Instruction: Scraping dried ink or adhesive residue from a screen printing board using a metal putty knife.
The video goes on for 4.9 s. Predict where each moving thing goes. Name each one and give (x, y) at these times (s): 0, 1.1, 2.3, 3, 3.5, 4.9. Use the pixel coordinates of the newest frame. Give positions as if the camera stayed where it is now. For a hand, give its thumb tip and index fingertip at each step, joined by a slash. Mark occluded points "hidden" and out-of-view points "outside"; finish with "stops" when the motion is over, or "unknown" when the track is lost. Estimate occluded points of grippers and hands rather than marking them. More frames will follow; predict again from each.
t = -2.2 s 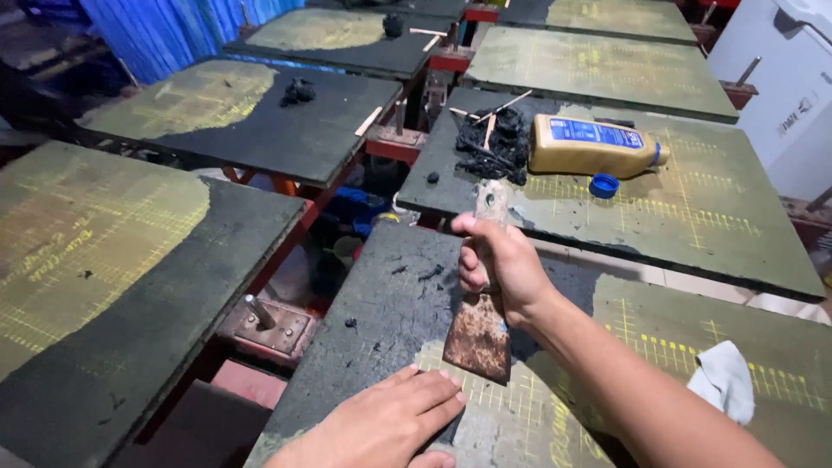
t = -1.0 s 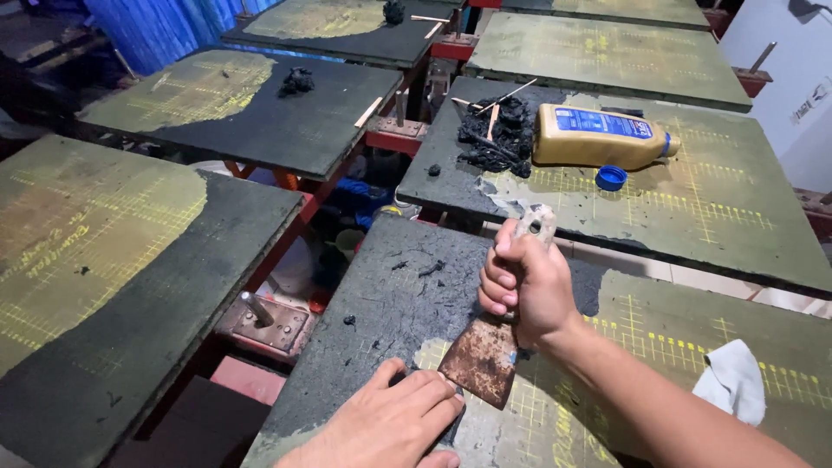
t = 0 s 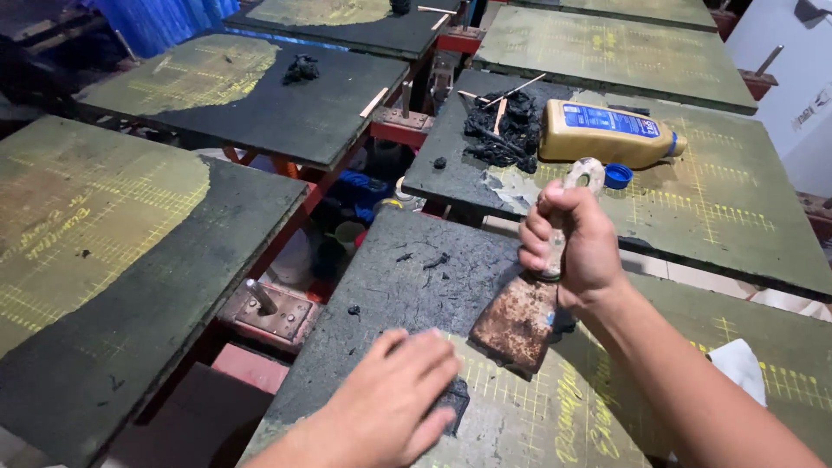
rusty metal putty knife: (541, 276) (455, 284) (466, 287) (463, 290) (466, 285) (471, 292)
left hand: (457, 417)/(461, 366) (428, 334)/(405, 351) (434, 340)/(408, 349) (432, 344)/(399, 355) (432, 332)/(421, 342) (438, 345)/(408, 355)
right hand: (548, 192)/(555, 215) (426, 213)/(439, 226) (442, 209)/(454, 218) (437, 208)/(452, 234) (445, 202)/(459, 223) (447, 224)/(467, 250)

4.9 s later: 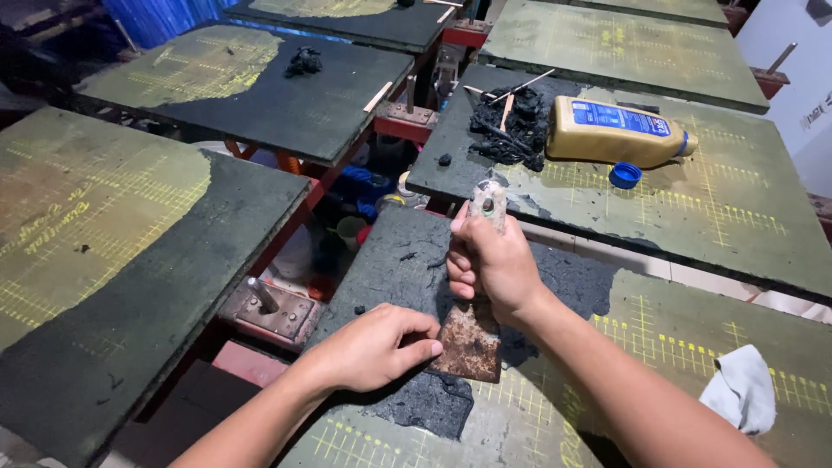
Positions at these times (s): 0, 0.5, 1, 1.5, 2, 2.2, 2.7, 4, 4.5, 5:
left hand: (441, 345)/(410, 355) (442, 343)/(411, 356) (434, 336)/(434, 339) (442, 339)/(435, 348) (434, 340)/(435, 347) (432, 339)/(433, 348) (430, 334)/(431, 341) (439, 343)/(426, 352) (433, 338)/(431, 348) (429, 327)/(428, 340)
right hand: (453, 222)/(472, 250) (458, 205)/(469, 232) (457, 201)/(473, 222) (455, 209)/(473, 233) (454, 209)/(463, 234) (454, 209)/(460, 236) (463, 204)/(468, 229) (460, 227)/(477, 243) (461, 213)/(476, 232) (460, 207)/(467, 223)

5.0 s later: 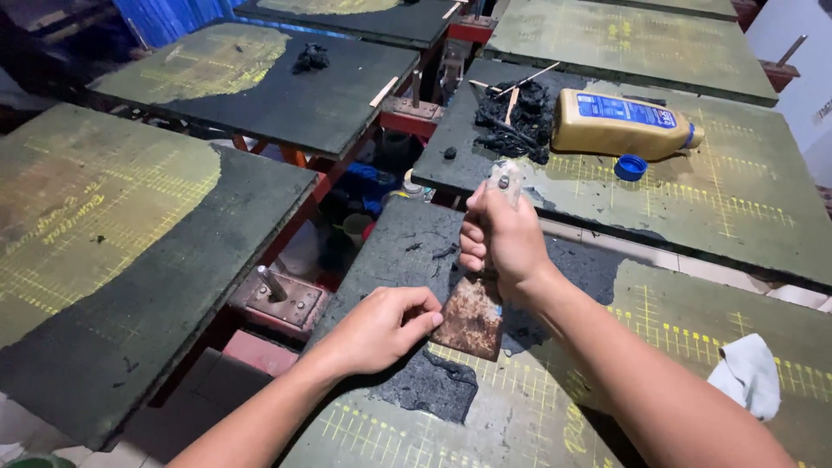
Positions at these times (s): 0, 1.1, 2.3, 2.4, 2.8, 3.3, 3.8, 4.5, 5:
rusty metal putty knife: (482, 270) (489, 267) (484, 286) (483, 286) (484, 287) (488, 273) (484, 287) (482, 289) (505, 250)
left hand: (435, 314)/(434, 327) (440, 311)/(439, 323) (437, 331)/(428, 345) (437, 331)/(428, 347) (436, 336)/(427, 347) (437, 313)/(436, 329) (441, 330)/(442, 336) (439, 334)/(437, 346) (421, 289)/(439, 287)
right hand: (465, 196)/(473, 212) (481, 190)/(490, 206) (472, 218)/(474, 225) (471, 220)/(474, 227) (469, 215)/(476, 226) (482, 188)/(492, 213) (471, 205)/(479, 228) (471, 219)/(478, 233) (512, 144)/(524, 163)

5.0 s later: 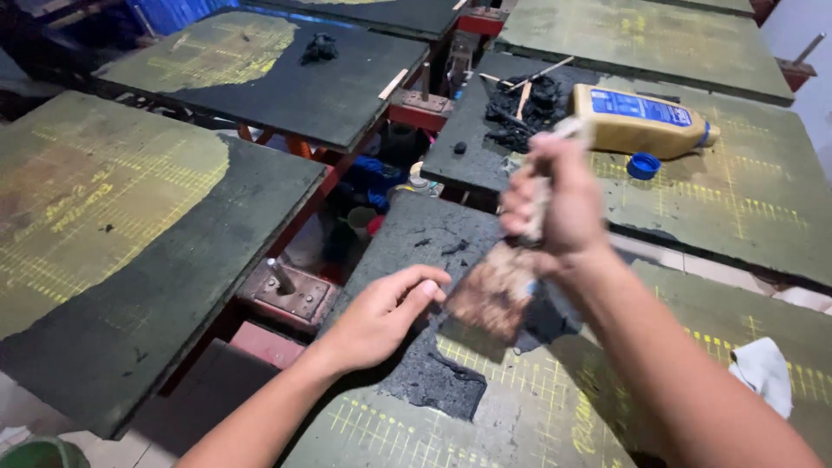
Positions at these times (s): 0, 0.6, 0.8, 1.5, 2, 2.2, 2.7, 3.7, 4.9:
rusty metal putty knife: (517, 247) (521, 253) (522, 249) (484, 255) (470, 248) (468, 249) (463, 253) (485, 250) (467, 262)
left hand: (432, 285)/(449, 283) (476, 418)/(476, 352) (470, 425)/(471, 360) (439, 307)/(436, 291) (440, 287)/(439, 294) (438, 301)/(439, 305) (436, 304)/(430, 309) (449, 296)/(449, 303) (440, 314)/(429, 319)
right hand: (529, 140)/(539, 159) (493, 152)/(489, 167) (501, 153)/(481, 170) (498, 156)/(467, 164) (467, 176)/(456, 166) (464, 177)/(454, 164) (454, 185)/(447, 162) (483, 167)/(476, 158) (457, 191)/(450, 176)

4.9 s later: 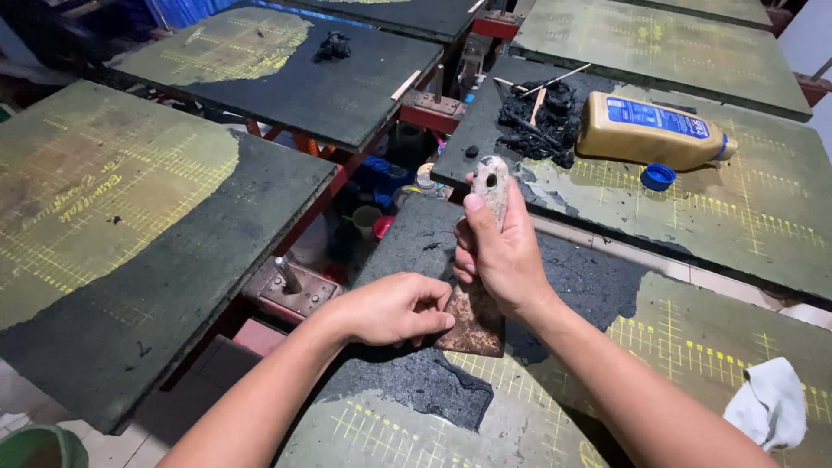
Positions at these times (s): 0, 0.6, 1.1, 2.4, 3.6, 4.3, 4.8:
left hand: (448, 320)/(437, 325) (441, 312)/(435, 317) (447, 312)/(440, 320) (444, 326)/(422, 326) (449, 320)/(426, 320) (444, 318)/(420, 318) (437, 319)/(428, 328)
right hand: (473, 196)/(465, 181) (475, 191)/(468, 178) (481, 189)/(478, 178) (459, 198)/(472, 207) (470, 193)/(471, 192) (464, 192)/(472, 200) (469, 197)/(467, 191)

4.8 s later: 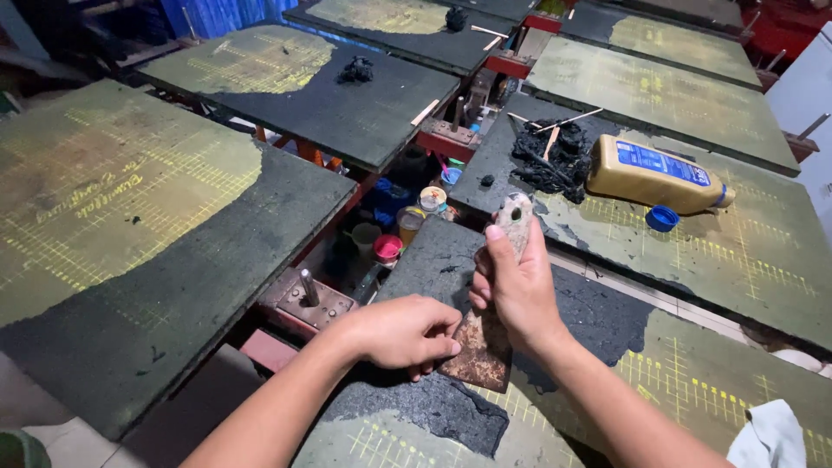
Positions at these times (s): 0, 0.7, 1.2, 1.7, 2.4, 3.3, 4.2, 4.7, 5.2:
rusty metal putty knife: (491, 303) (505, 310) (505, 317) (509, 302) (502, 315) (497, 306) (493, 307) (509, 302) (505, 316)
left hand: (453, 346)/(444, 355) (469, 349)/(447, 352) (466, 356)/(441, 356) (463, 342)/(459, 346) (456, 350)/(449, 354) (458, 348)/(462, 349) (456, 354)/(453, 357) (468, 341)/(472, 339) (465, 350)/(457, 358)
right hand: (493, 230)/(491, 223) (512, 231)/(514, 239) (510, 239)/(515, 246) (526, 221)/(516, 220) (510, 238)/(508, 237) (503, 229)/(498, 223) (490, 234)/(486, 221) (524, 221)/(515, 220) (515, 239)/(513, 232)

